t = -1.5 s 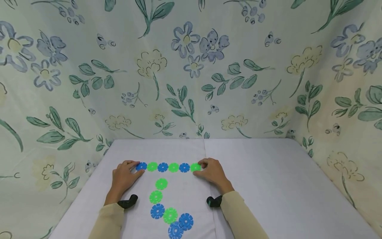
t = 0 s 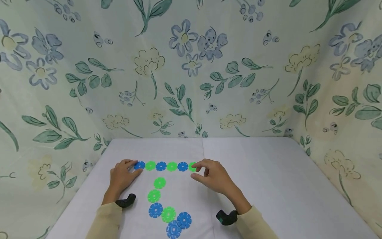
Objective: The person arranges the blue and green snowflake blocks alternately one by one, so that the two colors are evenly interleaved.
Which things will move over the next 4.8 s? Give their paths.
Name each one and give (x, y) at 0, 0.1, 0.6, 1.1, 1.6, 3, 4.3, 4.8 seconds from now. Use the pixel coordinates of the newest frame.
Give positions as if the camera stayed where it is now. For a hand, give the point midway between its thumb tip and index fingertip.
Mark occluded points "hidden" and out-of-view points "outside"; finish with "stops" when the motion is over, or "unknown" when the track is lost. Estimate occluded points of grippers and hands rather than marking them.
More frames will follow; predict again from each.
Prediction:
right hand: (195, 173) (194, 174) (193, 182) (189, 198) (186, 209) (187, 222) (187, 224) (188, 225)

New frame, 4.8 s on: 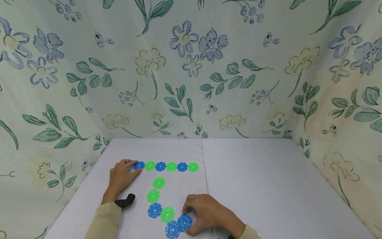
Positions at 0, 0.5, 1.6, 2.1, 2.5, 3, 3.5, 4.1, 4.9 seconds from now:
blue snowflake block: (184, 222) (185, 222) (187, 216) (189, 202) (190, 193) (193, 174) (197, 163) (203, 162) (205, 165)
right hand: (187, 225) (187, 224) (189, 217) (192, 204) (193, 195) (196, 177) (201, 166) (206, 164) (209, 168)

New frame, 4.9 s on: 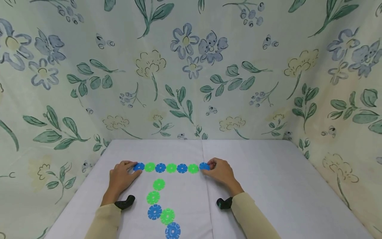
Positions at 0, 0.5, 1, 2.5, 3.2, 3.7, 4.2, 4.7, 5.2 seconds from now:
right hand: (209, 169) (209, 171) (209, 171) (210, 170) (207, 163) (205, 157) (195, 162) (177, 178) (169, 198)

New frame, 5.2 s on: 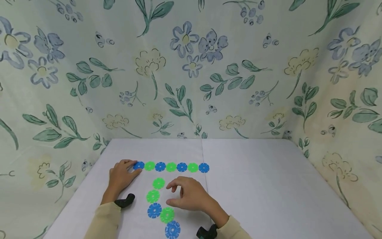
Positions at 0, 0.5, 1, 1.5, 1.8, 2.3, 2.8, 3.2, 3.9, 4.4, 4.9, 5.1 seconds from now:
green snowflake block: (167, 214) (167, 214) (167, 214) (168, 215) (168, 214) (167, 213) (166, 213) (166, 213) (166, 212) (166, 212) (167, 206) (166, 204)
right hand: (169, 197) (167, 210) (167, 216) (167, 216) (166, 217) (166, 216) (165, 217) (165, 217) (166, 215) (166, 215) (166, 209) (165, 207)

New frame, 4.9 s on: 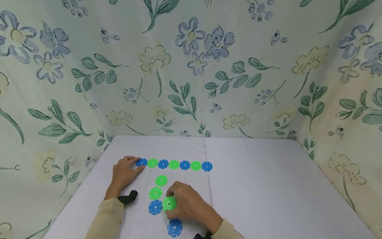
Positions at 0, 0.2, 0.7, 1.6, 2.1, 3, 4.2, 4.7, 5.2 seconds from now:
green snowflake block: (169, 204) (169, 202) (173, 193) (192, 171) (207, 160) (218, 162) (219, 166) stops
right hand: (168, 207) (168, 205) (172, 195) (192, 171) (209, 160) (220, 162) (221, 166) stops

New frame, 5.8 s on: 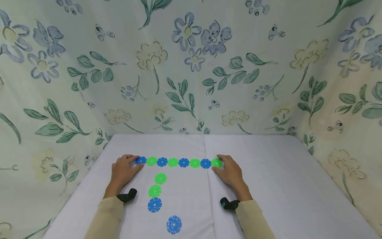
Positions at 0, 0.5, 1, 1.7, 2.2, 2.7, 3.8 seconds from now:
right hand: (219, 162) (216, 161) (201, 167) (179, 199) (171, 220) (173, 224) (175, 228)

